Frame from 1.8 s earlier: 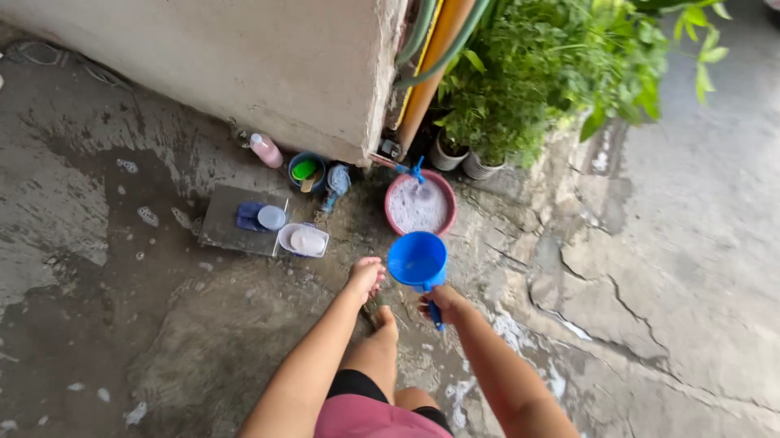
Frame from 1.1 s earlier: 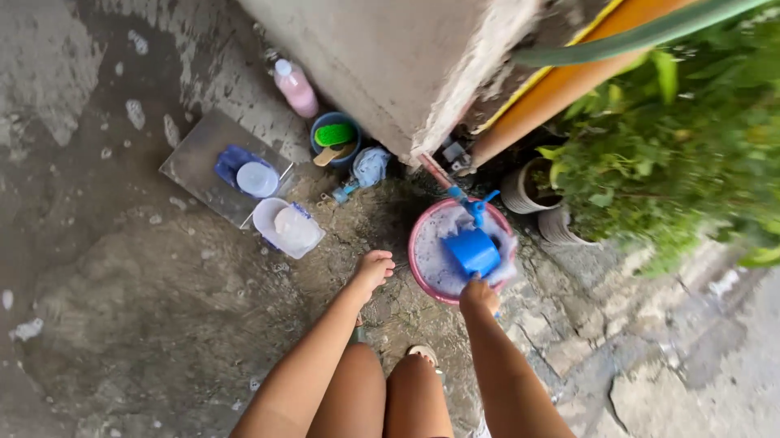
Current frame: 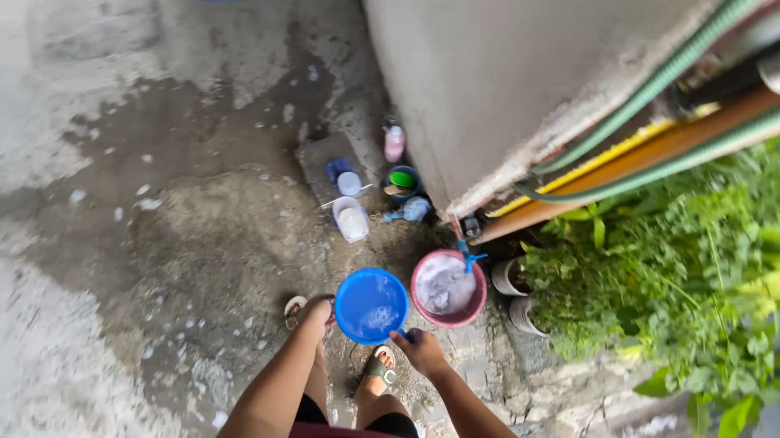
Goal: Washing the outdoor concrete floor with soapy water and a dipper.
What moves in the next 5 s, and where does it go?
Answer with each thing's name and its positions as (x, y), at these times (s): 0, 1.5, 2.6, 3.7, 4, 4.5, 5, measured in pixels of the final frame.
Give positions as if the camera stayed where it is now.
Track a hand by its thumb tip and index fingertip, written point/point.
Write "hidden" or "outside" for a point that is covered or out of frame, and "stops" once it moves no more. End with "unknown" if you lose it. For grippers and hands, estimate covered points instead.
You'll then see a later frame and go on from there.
blue plastic water dipper: (372, 308) (101, 113) (44, 67) (12, 18) (100, 171) (191, 310) (322, 337)
left hand: (334, 296)/(340, 298) (70, 140)/(80, 142) outside (67, 70)/(75, 75) (140, 164)/(148, 168) (220, 255)/(232, 258) (330, 270)/(338, 273)
right hand: (390, 334)/(406, 345) (114, 124)/(120, 129) (46, 67)/(44, 60) outside/(2, 71) (54, 206)/(66, 205) (139, 318)/(144, 322) (281, 341)/(282, 346)

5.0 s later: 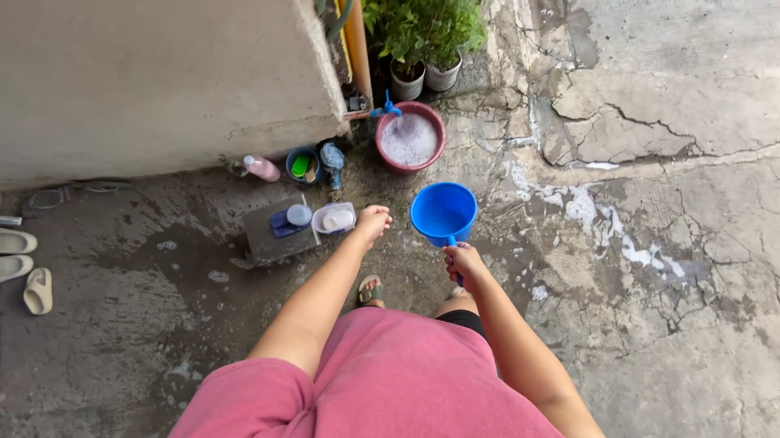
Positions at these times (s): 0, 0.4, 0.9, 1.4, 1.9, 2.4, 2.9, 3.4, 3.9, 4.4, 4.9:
blue plastic water dipper: (444, 214) (481, 164) (446, 140) (417, 128) (413, 136) (431, 139) (365, 244) (212, 385) outside outside outside
left hand: (386, 214)/(389, 209) (431, 183)/(429, 178) (415, 160)/(410, 158) (398, 172)/(396, 171) (403, 172)/(399, 172) (418, 188)/(414, 184) (368, 284)/(368, 279) (259, 399)/(253, 396) outside outside outside
right hand: (443, 248)/(447, 248) (500, 179)/(494, 184) (465, 151)/(467, 155) (432, 134)/(435, 130) (429, 130)/(435, 127) (452, 125)/(456, 124) (384, 224)/(390, 210) (235, 355)/(251, 333) outside outside outside

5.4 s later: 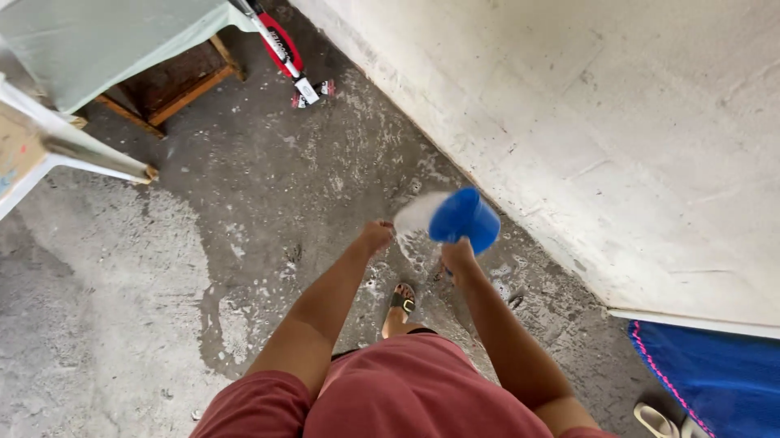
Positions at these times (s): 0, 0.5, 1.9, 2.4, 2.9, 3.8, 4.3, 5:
blue plastic water dipper: (463, 221) (482, 122) outside outside outside outside outside outside
left hand: (393, 231)/(396, 224) (396, 158)/(401, 155) (408, 374)/(410, 379) outside outside outside outside outside
right hand: (449, 238)/(446, 243) (469, 155)/(470, 154) (355, 412)/(364, 418) outside outside outside outside outside

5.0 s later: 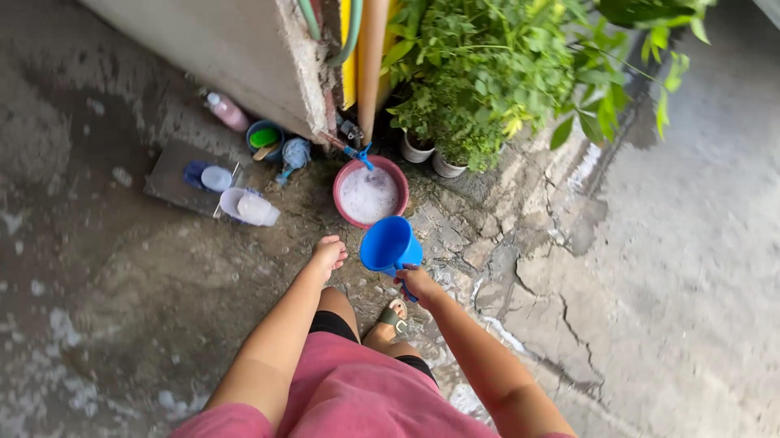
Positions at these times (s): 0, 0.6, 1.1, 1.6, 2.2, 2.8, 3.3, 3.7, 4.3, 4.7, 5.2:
blue plastic water dipper: (390, 247) (381, 184) (379, 181) (374, 214) (228, 284) outside outside outside outside outside outside
left hand: (344, 243)/(342, 236) (331, 213)/(328, 211) (333, 226)/(332, 226) (331, 240)/(328, 237) (215, 307)/(216, 300) (32, 378)/(38, 374) outside outside outside outside outside
right hand: (396, 272)/(393, 273) (390, 207)/(392, 204) (375, 192)/(391, 190) (391, 217)/(405, 217) (259, 277)/(287, 261) outside/(16, 325) outside outside outside outside outside

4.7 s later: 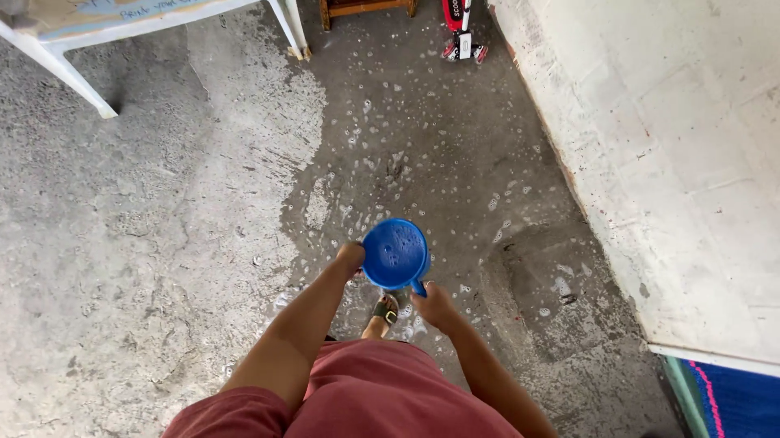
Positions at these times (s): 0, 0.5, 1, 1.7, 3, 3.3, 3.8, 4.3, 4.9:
blue plastic water dipper: (396, 255) (432, 218) (395, 135) (387, 103) (387, 49) (399, 56) (407, 86) (358, 80) (261, 211)
left hand: (367, 253)/(374, 256) (395, 219)/(399, 217) (374, 157)/(373, 158) (351, 119)/(353, 114) (362, 103)/(360, 103) (359, 116)/(357, 116) (365, 122)/(361, 122) (350, 131)/(348, 130) (283, 250)/(276, 251)
right hand: (412, 295)/(418, 299) (444, 256)/(445, 258) (406, 167)/(412, 175) (393, 125)/(395, 126) (401, 68)/(404, 69) (421, 60)/(419, 64) (408, 102)/(405, 99) (376, 88)/(380, 89) (281, 198)/(285, 195)

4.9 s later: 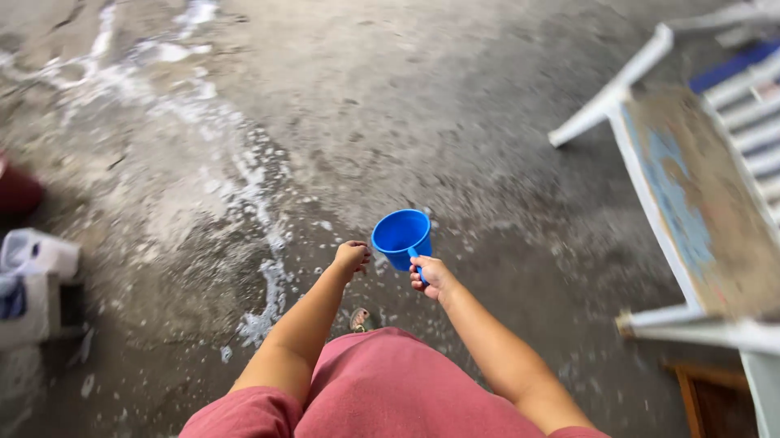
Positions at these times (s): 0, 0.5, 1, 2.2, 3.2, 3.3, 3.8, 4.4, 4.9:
blue plastic water dipper: (402, 238) (306, 165) (231, 84) outside outside outside outside outside outside
left hand: (366, 251)/(368, 244) (276, 205)/(280, 205) (225, 134)/(229, 135) (19, 36)/(24, 36) outside outside outside (33, 126)/(40, 131) outside
right hand: (412, 258)/(414, 264) (321, 172)/(328, 178) (247, 90)/(255, 91) outside outside outside outside outside outside

